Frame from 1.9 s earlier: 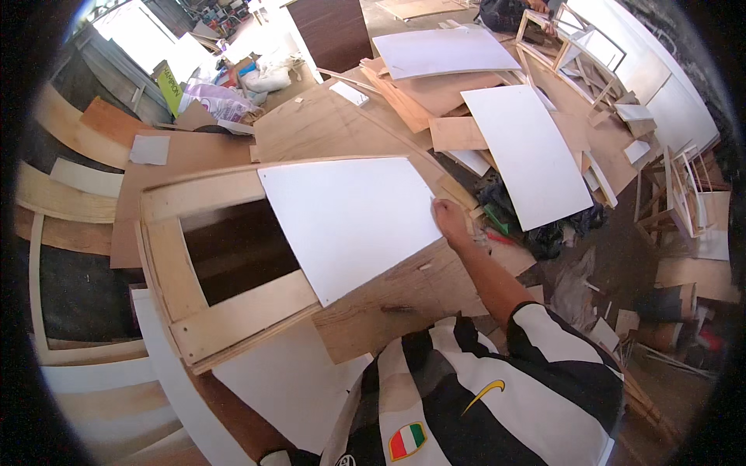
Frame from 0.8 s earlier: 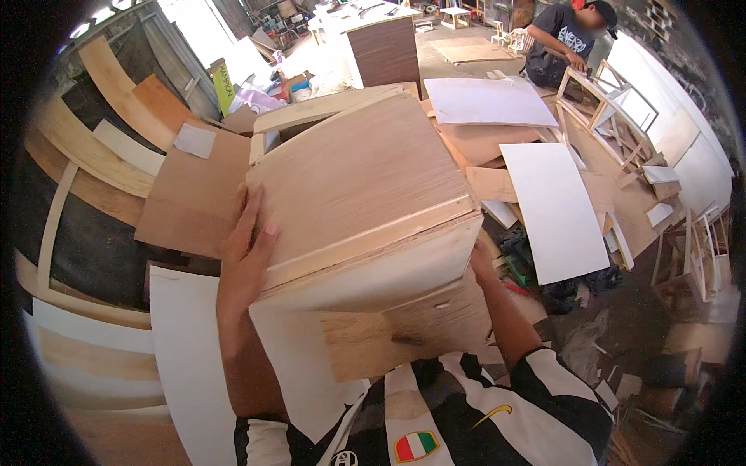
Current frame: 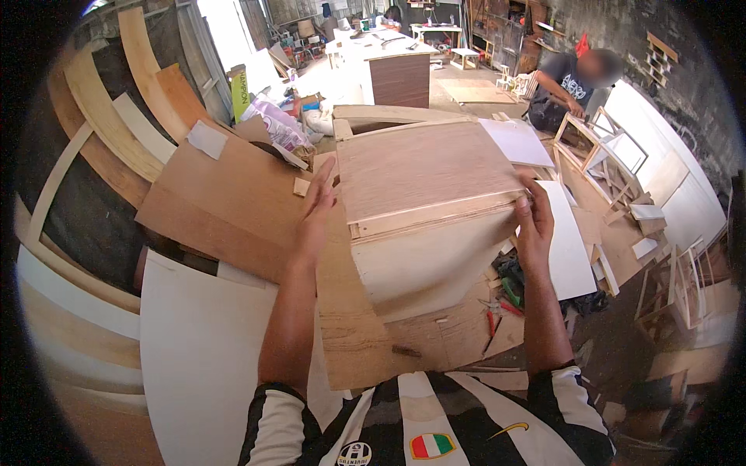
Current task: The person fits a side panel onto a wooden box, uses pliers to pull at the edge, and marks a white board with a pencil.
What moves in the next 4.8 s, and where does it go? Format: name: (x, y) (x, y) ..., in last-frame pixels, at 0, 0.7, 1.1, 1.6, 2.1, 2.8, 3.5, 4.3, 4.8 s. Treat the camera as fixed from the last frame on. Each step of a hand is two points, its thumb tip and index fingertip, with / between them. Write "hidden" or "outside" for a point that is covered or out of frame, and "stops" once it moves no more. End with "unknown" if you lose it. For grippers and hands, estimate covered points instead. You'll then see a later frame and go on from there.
wooden frame box with white panels: (420, 210) (412, 212) (415, 215) (409, 225) (424, 237) (414, 227) (416, 220) (439, 218) (439, 215)
red-handled pliers: (494, 311) (494, 311) (494, 311) (494, 311) (494, 311) (494, 311) (494, 311) (494, 311) (503, 296)
small plywood panel: (425, 167) (425, 167) (429, 164) (431, 171) (432, 192) (386, 176) (382, 165) (426, 181) (439, 179)
left hand: (329, 182)/(333, 162) (359, 233)/(344, 178) (391, 240)/(358, 181) (368, 222)/(373, 191) (361, 230)/(374, 203) (308, 243)/(313, 197) (327, 247)/(324, 199) (349, 260)/(350, 207) (356, 245)/(356, 193)
right hand: (523, 197)/(522, 178) (531, 190)/(529, 173) (539, 177)/(531, 163) (543, 185)/(538, 171) (505, 293)/(510, 291) (506, 319)/(510, 315) (503, 315)/(509, 309) (485, 321)/(503, 310) (498, 307)/(500, 311)

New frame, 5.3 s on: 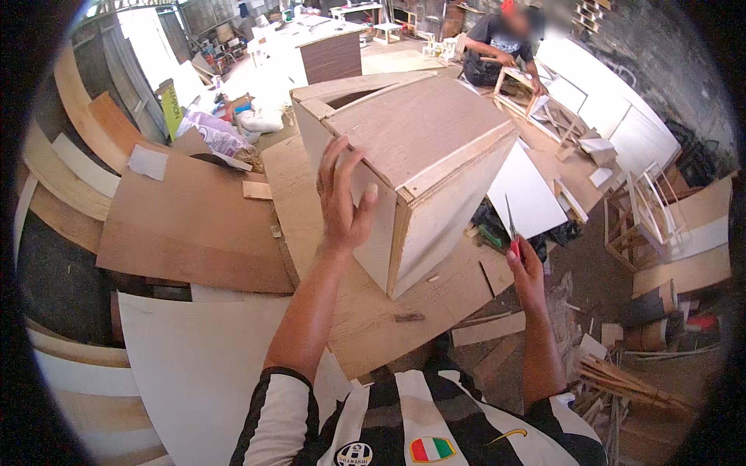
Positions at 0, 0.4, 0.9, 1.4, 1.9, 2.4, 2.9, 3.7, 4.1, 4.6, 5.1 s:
wooden frame box with white panels: (399, 181) (400, 182) (391, 184) (380, 173) (378, 167) (379, 165) (378, 169) (394, 175) (410, 174) (400, 169) (390, 177)
red-handled pliers: (513, 233) (481, 230) (454, 220) (446, 215) (449, 220) (448, 223) (445, 222) (492, 203) (488, 190) (528, 198) (429, 220)
small plywood panel: (414, 128) (415, 125) (416, 126) (410, 122) (410, 123) (407, 122) (408, 121) (415, 127) (426, 120) (442, 117) (444, 128)
left hand: (379, 187)/(359, 151) (393, 201)/(369, 172) (431, 226)/(372, 165) (433, 221)/(382, 161) (433, 228)/(389, 160) (432, 222)/(386, 159) (429, 225)/(381, 152) (400, 183)/(394, 151) (395, 187)/(392, 148) (463, 198)/(449, 159) (379, 164)/(375, 124)
right hand: (509, 253)/(514, 240) (487, 264)/(490, 227) (471, 256)/(469, 219) (458, 254)/(460, 220) (459, 263)/(461, 222) (454, 262)/(456, 224) (450, 260)/(453, 224) (494, 239)/(502, 207) (495, 224)/(493, 192) (540, 230)/(539, 200) (432, 257)/(441, 220)

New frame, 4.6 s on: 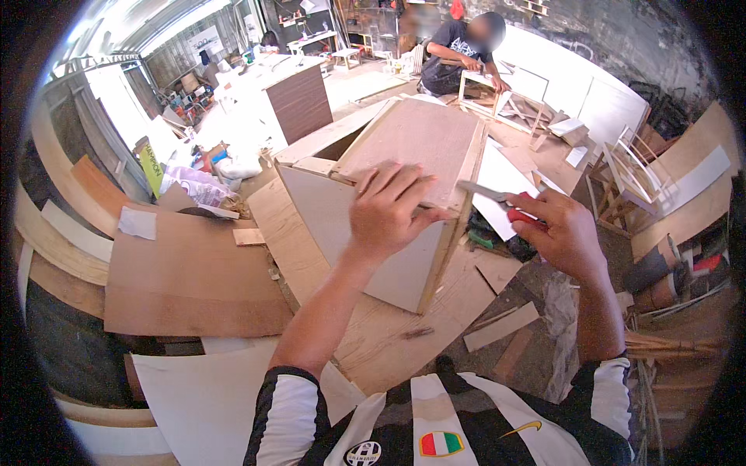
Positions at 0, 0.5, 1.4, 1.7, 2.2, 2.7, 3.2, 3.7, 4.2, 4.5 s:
wooden frame box with white panels: (385, 198) (377, 206) (374, 207) (375, 206) (379, 208) (410, 193) (406, 191) (375, 225) (395, 232) (436, 214)
red-handled pliers: (506, 200) (421, 239) (406, 230) (407, 228) (430, 257) (502, 121) (472, 118) (476, 173) (483, 183) (485, 170)
small plywood panel: (414, 142) (418, 151) (419, 154) (421, 152) (422, 152) (426, 150) (399, 159) (357, 179) (366, 197) (400, 186)
left hand: (447, 213)/(427, 180) (364, 196)/(354, 158) (370, 198)/(359, 165) (372, 197)/(360, 166) (369, 191)/(356, 163) (433, 250)/(338, 213) (434, 241)/(362, 212) (285, 285)/(265, 251) (318, 262)/(281, 241) (437, 210)/(410, 188)
right hand: (522, 226)/(517, 199) (428, 272)/(430, 238) (407, 264)/(413, 231) (405, 257)/(409, 229) (432, 291)/(455, 247) (497, 126)/(494, 129) (473, 126)/(459, 129) (470, 194)/(463, 183) (494, 204)/(485, 171) (498, 187)/(482, 160)

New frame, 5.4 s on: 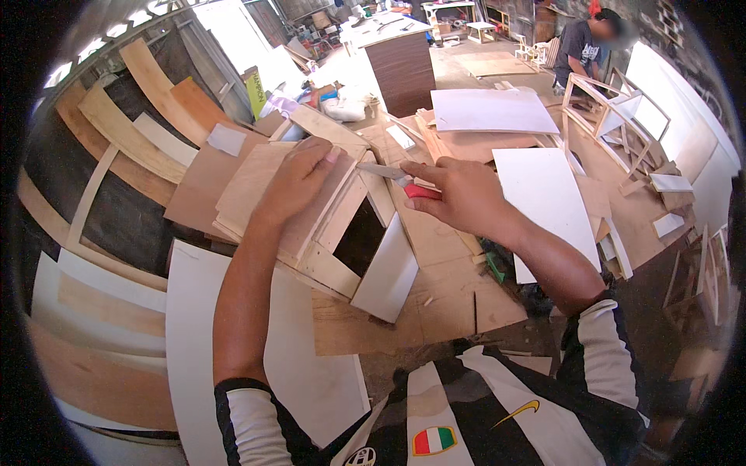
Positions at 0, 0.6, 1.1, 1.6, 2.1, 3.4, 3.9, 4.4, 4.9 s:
red-handled pliers: (404, 179) (399, 191) (393, 193) (405, 175) (396, 185) (390, 208) (383, 215) (388, 223) (381, 230)
left hand: (333, 153)/(335, 154) (333, 156)/(333, 158) (332, 154)/(329, 156) (337, 149)/(331, 156) (340, 149)/(337, 153) (339, 138)/(344, 141) (338, 138)/(337, 142) (361, 158)/(350, 144) (361, 156)/(352, 144)
right hand: (413, 204)/(409, 170) (404, 214)/(402, 175) (400, 218)/(399, 177) (417, 197)/(408, 163) (400, 209)/(400, 171) (404, 229)/(394, 192) (394, 244)/(386, 203) (403, 250)/(391, 209) (393, 259)/(384, 216)

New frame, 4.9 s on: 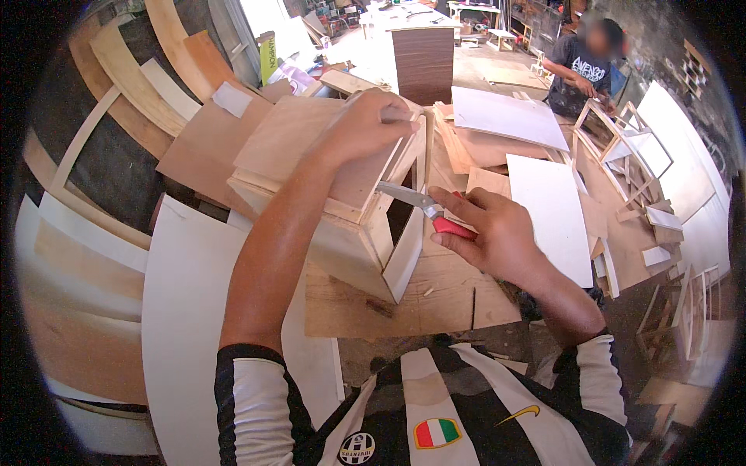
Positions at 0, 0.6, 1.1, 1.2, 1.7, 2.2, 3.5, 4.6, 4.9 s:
red-handled pliers: (431, 209) (428, 205) (418, 211) (416, 212) (451, 213) (455, 212) (465, 246) stops
small plywood panel: (317, 149) (315, 151) (313, 140) (313, 140) (272, 153) (167, 242) (404, 355) (585, 252) (589, 255)
left hand: (417, 130)/(403, 116) (407, 134)/(391, 119) (407, 116)/(399, 92) (404, 109)/(398, 87) (274, 52)/(274, 52) (76, 257)/(89, 253) (331, 340)/(353, 348) (440, 312)/(443, 317) (452, 309)/(453, 314)
right hand: (441, 240)/(438, 194) (441, 237)/(436, 188) (422, 240)/(424, 196) (417, 242)/(422, 198) (442, 233)/(458, 195) (446, 228)/(462, 202) (435, 333)/(433, 337) (585, 278)/(589, 277) (585, 285)/(592, 284)

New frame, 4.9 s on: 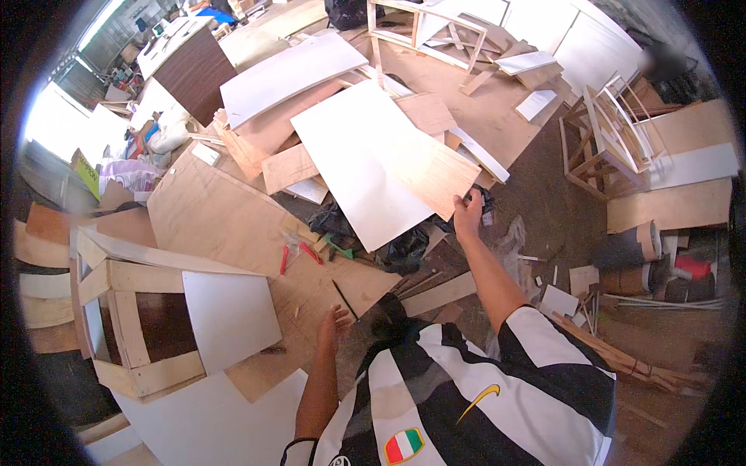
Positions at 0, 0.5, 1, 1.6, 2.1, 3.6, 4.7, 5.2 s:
small plywood panel: (434, 170) (357, 223) (284, 217) (266, 166) (271, 160) (260, 155) stops
white rectangular board: (364, 161) (364, 161) (364, 161) (373, 164) (372, 164) (394, 147) (347, 191) (362, 190)
left hand: (333, 308)/(341, 307) (325, 267)/(339, 263) (292, 240)/(294, 235) (273, 188)/(272, 189) (272, 182)/(268, 183) (303, 226)/(305, 228) (275, 239)/(293, 221) (300, 238)/(318, 218)
right hand: (455, 197)/(464, 190) (398, 234)/(395, 227) (336, 234)/(328, 223) (429, 165)/(443, 146) (434, 161)/(449, 158) (480, 150)/(480, 155) (459, 167)/(462, 166) (485, 206)/(471, 211)

